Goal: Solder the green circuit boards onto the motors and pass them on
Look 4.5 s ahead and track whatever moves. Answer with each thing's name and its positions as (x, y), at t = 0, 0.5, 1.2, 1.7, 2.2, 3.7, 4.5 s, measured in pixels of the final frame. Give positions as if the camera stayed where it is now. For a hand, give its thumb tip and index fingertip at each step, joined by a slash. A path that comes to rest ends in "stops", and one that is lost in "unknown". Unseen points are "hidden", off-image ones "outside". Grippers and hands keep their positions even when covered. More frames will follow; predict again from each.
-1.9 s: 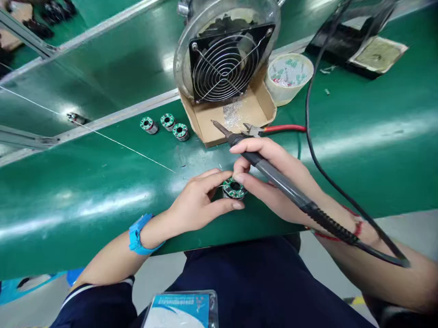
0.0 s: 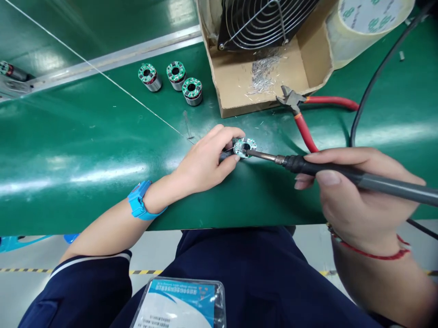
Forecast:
soldering iron: (346, 176) (347, 143) (348, 116) (336, 138) (354, 100) (333, 150) (345, 162)
red-handled cutters: (305, 109) (305, 109) (307, 112) (284, 157) (300, 106) (322, 94) (322, 94)
solder wire: (99, 72) (108, 79) (26, 12) stops
motor with green circuit board: (244, 148) (242, 149) (243, 150) (244, 153) (223, 100) (8, 11) (8, 11)
motor with green circuit board: (149, 77) (149, 77) (149, 77) (149, 77) (149, 77) (257, 160) (271, 174)
left hand: (229, 156)/(244, 142) (232, 156)/(244, 142) (240, 163)/(245, 143) (247, 167)/(245, 147) (230, 124)/(216, 99) (265, 186)/(263, 149) (275, 196)/(271, 161)

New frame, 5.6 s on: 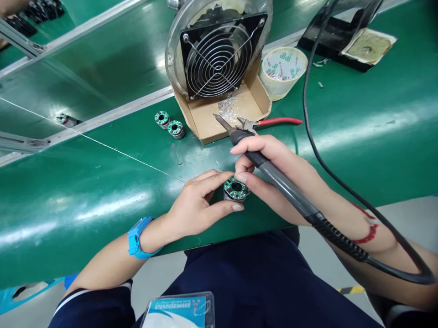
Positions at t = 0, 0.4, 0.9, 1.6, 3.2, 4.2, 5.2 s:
soldering iron: (281, 181) (272, 186) (274, 186) (247, 175) (293, 179) (308, 112) (293, 149)
red-handled cutters: (259, 127) (259, 127) (259, 127) (259, 127) (259, 127) (259, 127) (262, 161)
solder wire: (92, 139) (92, 139) (92, 139) (92, 139) (127, 121) (117, 129) (117, 129)
motor with green circuit board: (235, 190) (237, 191) (236, 189) (206, 169) (217, 161) (220, 160) (216, 166)
left hand: (250, 208)/(243, 178) (248, 208)/(244, 181) (244, 207)/(245, 178) (204, 173)/(213, 166) (211, 164)/(221, 153) (224, 171)/(228, 145) (230, 174)/(220, 160)
right hand: (240, 173)/(232, 154) (242, 176)/(230, 163) (242, 176)/(230, 158) (220, 173)/(217, 153) (267, 171)/(262, 164) (284, 117)/(286, 92) (271, 168)/(269, 149)

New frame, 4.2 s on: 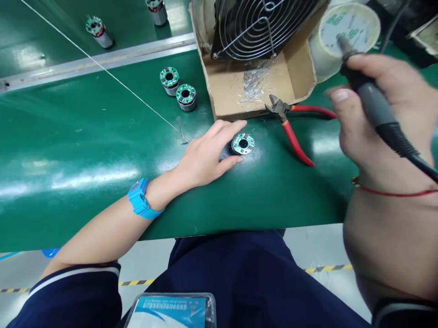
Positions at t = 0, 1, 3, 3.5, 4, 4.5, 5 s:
soldering iron: (371, 98) (331, 145) hidden hidden hidden (355, 157) (331, 158)
red-handled cutters: (291, 117) (282, 154) (273, 129) stops
motor with green circuit board: (242, 144) (239, 150) outside stops
motor with green circuit board: (99, 31) (99, 31) hidden (132, 109) (163, 126) (260, 171) (264, 177)
motor with green circuit board: (157, 9) (157, 9) (56, 38) (139, 97) (142, 90) stops
left hand: (236, 158)/(248, 128) (243, 163)/(237, 145) (70, 41)/(61, 36) (150, 109)/(137, 90) (175, 140)/(170, 112) (262, 188)/(266, 157) (268, 194)/(264, 173)
right hand: (336, 100)/(347, 66) (294, 163)/(298, 140) unknown

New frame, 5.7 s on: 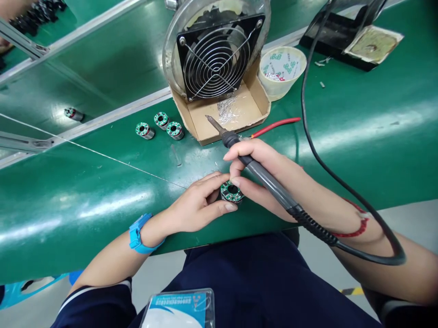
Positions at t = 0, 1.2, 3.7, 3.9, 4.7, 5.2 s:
soldering iron: (267, 179) (268, 167) hidden hidden (291, 140) (271, 165)
red-handled cutters: (255, 138) (255, 138) (255, 138) (255, 138) (265, 162) (250, 170)
solder wire: (92, 151) (92, 127) (115, 134) (70, 131) stops
motor with green circuit board: (231, 192) (220, 166) (220, 167) (220, 166) (213, 172) (211, 172)
left hand: (241, 209)/(241, 186) (205, 169)/(207, 173) (218, 172)/(226, 158) (218, 173)/(224, 156) (229, 179)/(217, 166) (228, 178)/(216, 164)
right hand: (237, 176)/(226, 162) (243, 164)/(240, 138) unknown

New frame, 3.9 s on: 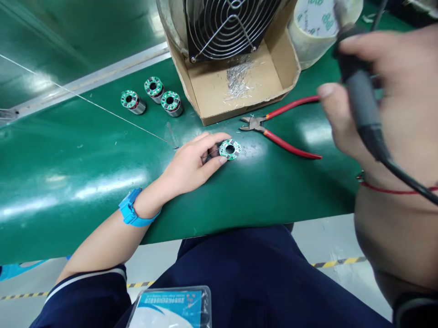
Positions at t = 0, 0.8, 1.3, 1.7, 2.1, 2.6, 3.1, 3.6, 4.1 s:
soldering iron: hidden (320, 121) (290, 153) (304, 99) (340, 109) (349, 121) (365, 142) (304, 156) (305, 167)
red-handled cutters: (268, 126) (281, 148) (263, 157) (275, 102) (278, 110) stops
motor with green circuit board: (229, 150) (223, 158) (222, 158) (102, 35) (81, 52) (22, 50) stops
motor with green circuit board: (132, 101) (132, 101) (132, 101) (132, 101) (132, 101) (135, 111) (215, 159) (241, 176) (242, 181)
left hand: (222, 159)/(231, 140) (235, 168)/(223, 151) (234, 166)/(221, 149) (129, 51)/(124, 52) (107, 58)/(97, 51) (148, 121)/(139, 107) (232, 181)/(227, 148) (246, 194)/(252, 161) (251, 201)/(251, 170)

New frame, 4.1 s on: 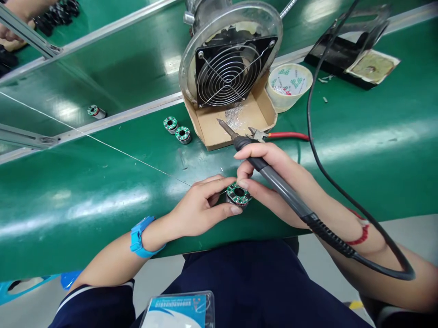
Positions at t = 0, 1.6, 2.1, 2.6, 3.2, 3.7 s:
soldering iron: (279, 184) hidden hidden (317, 130) (300, 159) (287, 173)
red-handled cutters: (270, 138) (270, 138) (270, 138) (270, 138) (272, 173) (259, 182)
solder wire: (96, 139) (132, 120) (122, 132) (122, 136) stops
motor with green circuit board: (238, 194) (224, 176) (225, 176) (225, 175) (226, 179) (224, 180)
left hand: (246, 211)/(246, 187) (211, 179)/(223, 175) (220, 181)/(230, 167) (226, 184)/(229, 161) (235, 188)/(228, 172) (234, 186)/(225, 173)

